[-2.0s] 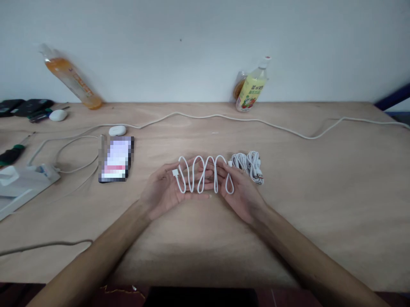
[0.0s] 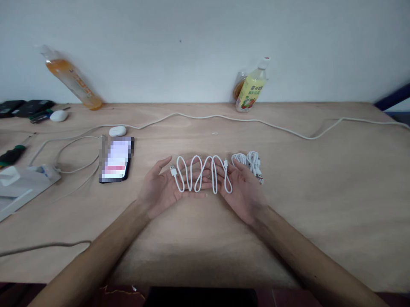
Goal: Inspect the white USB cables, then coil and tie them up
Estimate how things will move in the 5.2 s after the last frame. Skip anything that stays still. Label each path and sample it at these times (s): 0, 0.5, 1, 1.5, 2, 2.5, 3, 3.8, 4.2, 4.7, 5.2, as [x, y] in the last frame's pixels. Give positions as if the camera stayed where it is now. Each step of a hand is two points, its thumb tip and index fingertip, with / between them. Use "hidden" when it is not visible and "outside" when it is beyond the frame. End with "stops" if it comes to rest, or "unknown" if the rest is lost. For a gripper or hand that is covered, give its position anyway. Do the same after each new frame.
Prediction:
white USB cable: [202, 174] [202, 174] [202, 174] [202, 174] [201, 175] [200, 181] [191, 186] [195, 211] [206, 186] [206, 192] [206, 196]
left hand: [174, 156]/[201, 158] [175, 156]/[201, 161] [175, 155]/[201, 161] [175, 157]/[202, 160] [178, 158]/[204, 162] [192, 169]/[211, 170] [211, 198]/[209, 179] unknown
right hand: [225, 158]/[214, 160] [226, 157]/[214, 160] [226, 158]/[214, 160] [226, 159]/[215, 162] [226, 158]/[216, 163] [218, 164]/[195, 163] [207, 180]/[197, 165] [192, 200]/[196, 211] [205, 170]/[209, 192] [205, 178]/[213, 198] [204, 183]/[206, 202]

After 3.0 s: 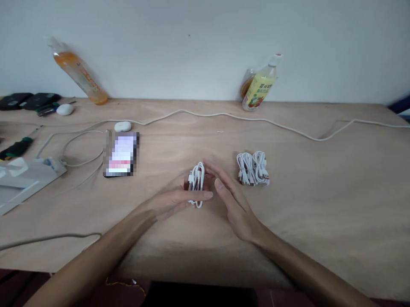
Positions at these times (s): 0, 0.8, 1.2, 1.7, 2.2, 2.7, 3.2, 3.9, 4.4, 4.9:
white USB cable: [197, 183] [199, 209] [211, 184] [211, 190] [211, 194] [211, 199] [208, 195] hidden hidden hidden
right hand: [214, 177]/[203, 163] [196, 198]/[200, 209] [210, 167]/[214, 190] [210, 176]/[218, 196] [209, 180]/[211, 201] [204, 179]/[211, 204] [206, 180]/[217, 203] [203, 176]/[215, 202] [212, 181]/[215, 204] [204, 176]/[219, 201]

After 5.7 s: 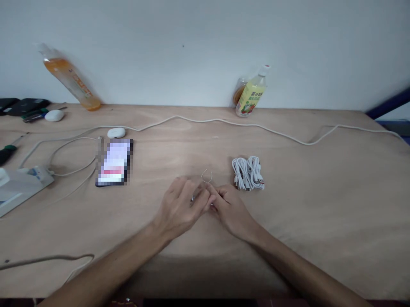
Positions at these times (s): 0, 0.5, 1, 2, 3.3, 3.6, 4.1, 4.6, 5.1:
left hand: [210, 194]/[206, 197] [203, 189]/[203, 206] [205, 192]/[202, 205] [206, 192]/[203, 204] [204, 194]/[200, 205] [203, 190]/[203, 202] [203, 195]/[202, 209] [202, 190]/[200, 204] [206, 195]/[203, 203]
right hand: [201, 184]/[215, 209] [206, 193]/[205, 208] [205, 185]/[210, 209] [208, 185]/[209, 210] [206, 183]/[215, 210] [207, 186]/[206, 205] [209, 187]/[212, 212] [207, 187]/[207, 208] [210, 185]/[217, 209]

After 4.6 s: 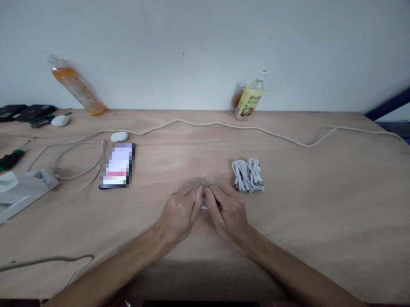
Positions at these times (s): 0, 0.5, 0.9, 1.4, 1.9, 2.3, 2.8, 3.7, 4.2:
white USB cable: [204, 205] [209, 203] [203, 202] [208, 203] [208, 204] [207, 209] [197, 177] [193, 176] [201, 183]
white twist tie: [207, 178] [207, 178] [207, 178] [207, 178] [207, 178] [207, 178] [207, 178] [200, 183] [199, 185]
left hand: [202, 192]/[201, 206] [207, 197]/[204, 205] [202, 188]/[200, 207] [205, 197]/[209, 206] [211, 187]/[208, 215] [219, 195]/[208, 222] [201, 171]/[191, 193] [200, 169]/[189, 191] [207, 178]/[196, 200]
right hand: [208, 190]/[208, 210] [210, 187]/[218, 211] [206, 190]/[207, 208] [212, 188]/[214, 212] [214, 185]/[212, 205] [211, 192]/[211, 205] [218, 177]/[209, 174] [208, 185]/[205, 190] [205, 187]/[202, 192]

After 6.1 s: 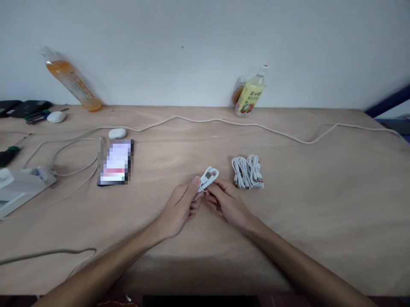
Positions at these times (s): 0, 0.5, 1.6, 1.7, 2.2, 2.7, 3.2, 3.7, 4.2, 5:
white USB cable: [204, 183] [204, 181] [204, 198] [203, 200] [200, 202] [211, 187] [210, 186] [206, 192] [212, 189] [208, 189]
white twist tie: [203, 188] hidden hidden hidden hidden hidden [213, 185] [212, 180] [212, 182] [212, 186]
left hand: [209, 177]/[195, 202] [207, 183]/[208, 188] [210, 179]/[216, 170] [210, 181]/[217, 173] [209, 187]/[215, 185] [214, 191]/[211, 201] [217, 186]/[213, 180] [208, 182]/[209, 178] [214, 191]/[212, 183] [213, 184]/[213, 179]
right hand: [198, 180]/[206, 195] [200, 183]/[207, 197] [209, 187]/[211, 205] [210, 187]/[210, 204] [210, 190]/[208, 206] [216, 180]/[220, 196] [213, 177]/[218, 192] [213, 182]/[216, 198] [214, 176]/[218, 193] [214, 183]/[219, 200]

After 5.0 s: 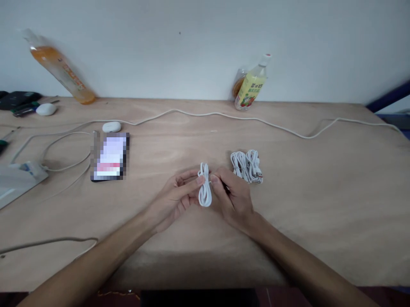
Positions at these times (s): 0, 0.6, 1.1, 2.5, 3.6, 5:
white USB cable: [205, 184] [207, 182] [207, 181] [202, 176] [204, 175] [200, 178]
white twist tie: [209, 182] hidden hidden [207, 177] [205, 176] [201, 178]
left hand: [211, 179]/[211, 175] [208, 184]/[211, 173] [210, 187]/[209, 182] [207, 180]/[206, 176] [206, 175]/[211, 166] [205, 172]/[208, 163]
right hand: [211, 178]/[216, 195] [211, 169]/[215, 187] [212, 175]/[217, 192] [205, 174]/[204, 167] [210, 170]/[210, 175] [201, 179]/[207, 181]

